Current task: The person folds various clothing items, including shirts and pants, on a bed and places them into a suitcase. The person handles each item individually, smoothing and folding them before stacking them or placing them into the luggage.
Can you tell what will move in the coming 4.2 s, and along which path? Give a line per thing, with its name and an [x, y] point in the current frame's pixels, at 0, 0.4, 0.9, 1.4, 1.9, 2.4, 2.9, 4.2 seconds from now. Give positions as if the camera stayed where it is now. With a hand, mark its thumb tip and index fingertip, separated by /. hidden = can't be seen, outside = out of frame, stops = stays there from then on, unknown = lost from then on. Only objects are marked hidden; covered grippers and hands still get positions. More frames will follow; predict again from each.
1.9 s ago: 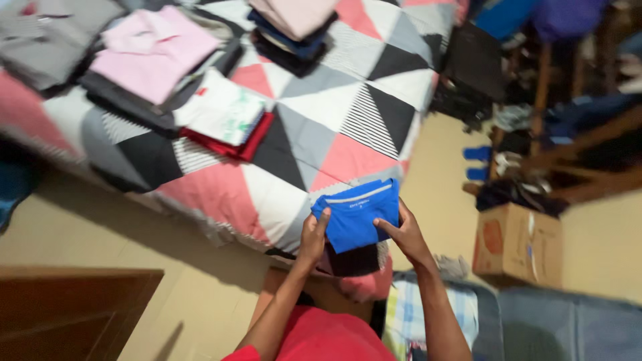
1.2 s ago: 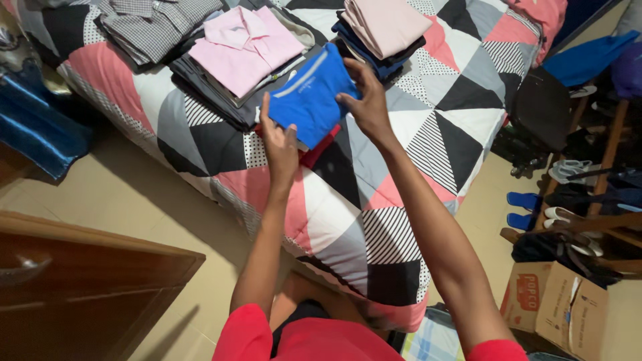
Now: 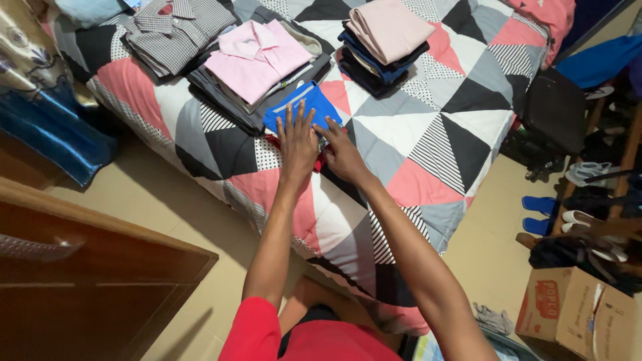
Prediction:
bright blue t-shirt: [304, 108] [300, 121] stops
left hand: [313, 130]/[312, 110] [342, 152]/[338, 129] [438, 227]/[444, 207] [491, 307]/[502, 291] outside/[503, 347] outside outside outside
right hand: [328, 151]/[315, 125] [354, 175]/[351, 147] [428, 227]/[429, 210] [481, 297]/[481, 282] [490, 350]/[488, 335] outside outside outside

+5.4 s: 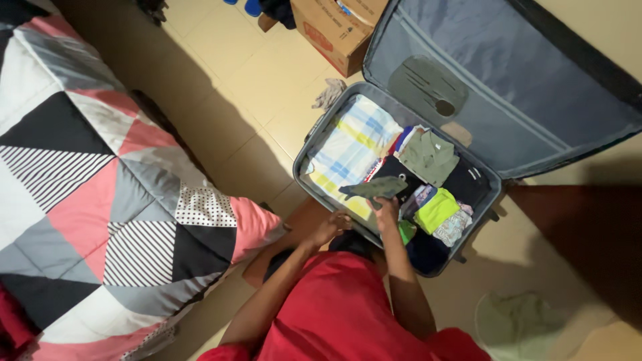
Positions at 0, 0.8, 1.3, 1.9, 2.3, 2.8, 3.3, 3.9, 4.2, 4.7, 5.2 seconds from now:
green camouflage shirt with blue sleeves: [375, 188] [318, 188] [299, 218] [278, 228] [182, 246] [118, 219] [118, 227] [117, 222] [111, 229] [121, 227] [125, 219]
left hand: [348, 220]/[352, 210] [280, 201]/[285, 192] [255, 235]/[262, 219] [226, 280]/[210, 247] [96, 306]/[64, 286] [101, 239]/[46, 234] [75, 254]/[66, 248] [56, 273]/[60, 265] [58, 273]/[51, 266] [98, 251]/[56, 248] [76, 260]/[58, 248]
right hand: [374, 195]/[383, 182] [328, 225]/[331, 207] [296, 242]/[291, 211] [267, 243]/[262, 225] [145, 272]/[133, 247] [134, 243]/[126, 229] [137, 242]/[125, 216] [117, 209]/[101, 190] [88, 225]/[66, 217] [69, 249]/[61, 231] [86, 206]/[88, 197]

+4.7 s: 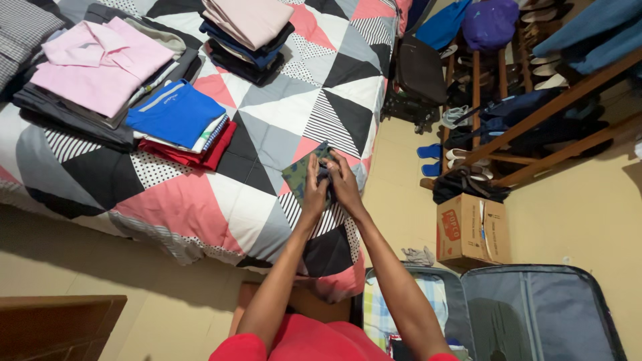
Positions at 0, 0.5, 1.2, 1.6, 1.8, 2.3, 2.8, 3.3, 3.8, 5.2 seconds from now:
green camouflage shirt with blue sleeves: [310, 173] [316, 173] [315, 172] [314, 169] [298, 182] [276, 198] [283, 195] [280, 196] [282, 197] [302, 181]
left hand: [327, 180]/[312, 154] [320, 172]/[319, 157] [319, 170]/[312, 150] [286, 178]/[283, 157] [252, 200]/[273, 176] [230, 206]/[221, 185] [227, 203]/[225, 182] [226, 202]/[223, 180] [226, 203]/[224, 182] [239, 160]/[238, 145]
right hand: [331, 166]/[331, 153] [358, 161]/[353, 155] [332, 163]/[334, 150] [313, 171]/[306, 152] [250, 218]/[236, 196] [323, 169]/[324, 152] [266, 220]/[262, 196] [318, 171]/[318, 166] [337, 162]/[350, 153] [357, 171]/[364, 158]

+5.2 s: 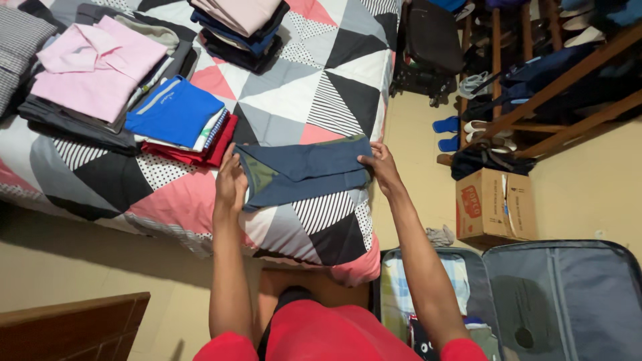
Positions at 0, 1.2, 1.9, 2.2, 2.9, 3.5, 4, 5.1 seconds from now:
green camouflage shirt with blue sleeves: [303, 172] [281, 174] [275, 172] [276, 171] [275, 174] [248, 174] [242, 177] [255, 169]
left hand: [237, 155]/[236, 140] [317, 166]/[303, 152] [301, 170]/[282, 152] [299, 176]/[279, 157] [317, 173]/[300, 150] [260, 182]/[261, 170] [240, 188]/[243, 175] [248, 201]/[211, 182]
right hand: [361, 159]/[368, 144] [325, 167]/[325, 152] [304, 172]/[298, 153] [302, 174]/[296, 152] [315, 170]/[324, 145] [265, 189]/[262, 159] [252, 179]/[242, 159] [272, 180]/[265, 171]

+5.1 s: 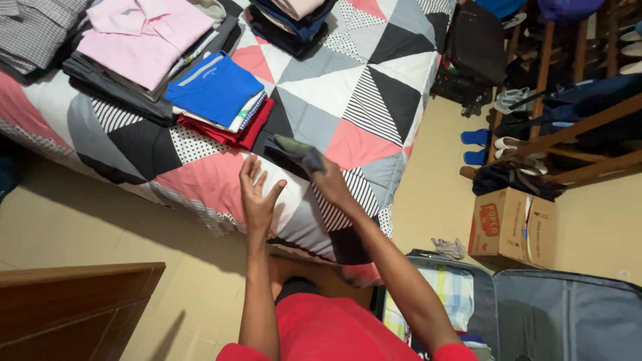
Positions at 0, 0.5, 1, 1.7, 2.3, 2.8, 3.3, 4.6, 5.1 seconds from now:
green camouflage shirt with blue sleeves: [296, 153] [338, 192] [342, 198] [233, 75] [232, 69] stops
navy shirt with three-eyed monster face: [417, 338] [417, 338] [417, 338] [417, 338] [417, 338] [417, 338] [417, 338] [482, 349] [481, 349]
left hand: [285, 183]/[253, 158] [316, 175]/[318, 166] [332, 194]/[331, 182] [210, 65]/[202, 53] [197, 84]/[177, 67] [334, 155]/[334, 146] [379, 175]/[382, 169] [439, 298]/[441, 299] [434, 297]/[435, 298]
right hand: [311, 167]/[305, 157] [366, 177]/[357, 174] [364, 181]/[359, 176] [378, 181]/[357, 179] [372, 186]/[354, 183] [355, 194]/[354, 182] [387, 218]/[391, 203] [475, 351]/[479, 359] [493, 355]/[479, 358]

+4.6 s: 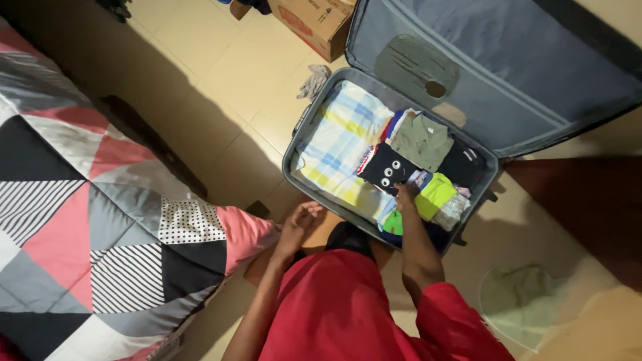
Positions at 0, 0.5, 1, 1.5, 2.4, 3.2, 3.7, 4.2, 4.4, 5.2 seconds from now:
navy shirt with three-eyed monster face: [388, 171] [388, 172] [381, 178] [342, 196] [197, 341] outside outside outside outside outside
left hand: [312, 215]/[317, 208] [311, 217]/[317, 209] [306, 217]/[311, 210] [303, 214]/[295, 200] [206, 306]/[203, 275] outside outside outside outside outside
right hand: [390, 175]/[400, 173] [399, 162]/[401, 169] [388, 180]/[409, 172] [366, 199]/[361, 184] [255, 271]/[241, 250] outside/[64, 333] outside outside outside [34, 353]/[12, 332]

